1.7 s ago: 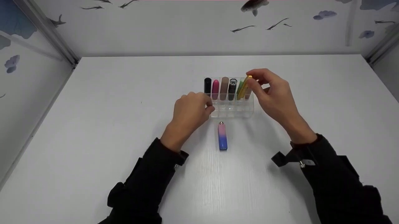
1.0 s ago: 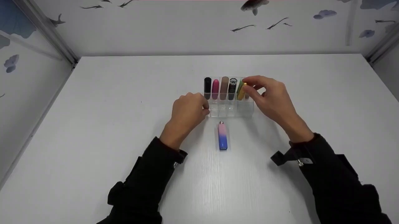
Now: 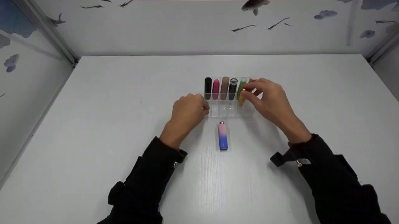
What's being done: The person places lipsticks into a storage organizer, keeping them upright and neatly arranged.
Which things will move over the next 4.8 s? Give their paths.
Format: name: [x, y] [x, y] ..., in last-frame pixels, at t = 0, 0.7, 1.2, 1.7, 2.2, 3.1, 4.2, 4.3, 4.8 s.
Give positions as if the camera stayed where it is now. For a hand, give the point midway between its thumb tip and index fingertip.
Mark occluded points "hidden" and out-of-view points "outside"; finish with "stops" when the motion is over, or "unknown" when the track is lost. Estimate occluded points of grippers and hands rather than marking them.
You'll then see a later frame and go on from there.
right hand: [244, 93] [244, 94] [246, 92] [246, 99] [249, 107] [254, 116] stops

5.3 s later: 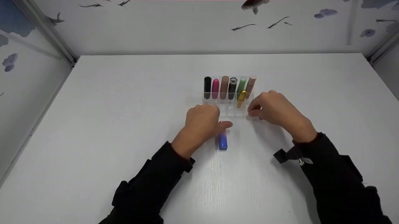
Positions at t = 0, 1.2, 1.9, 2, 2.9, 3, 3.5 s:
pink and blue gradient lipstick: [223, 136] [217, 138] [218, 136] [219, 135] [233, 110] [231, 109] [234, 101]
left hand: [226, 126] [224, 128] [224, 127] [225, 128] [234, 103] [233, 101] [231, 93]

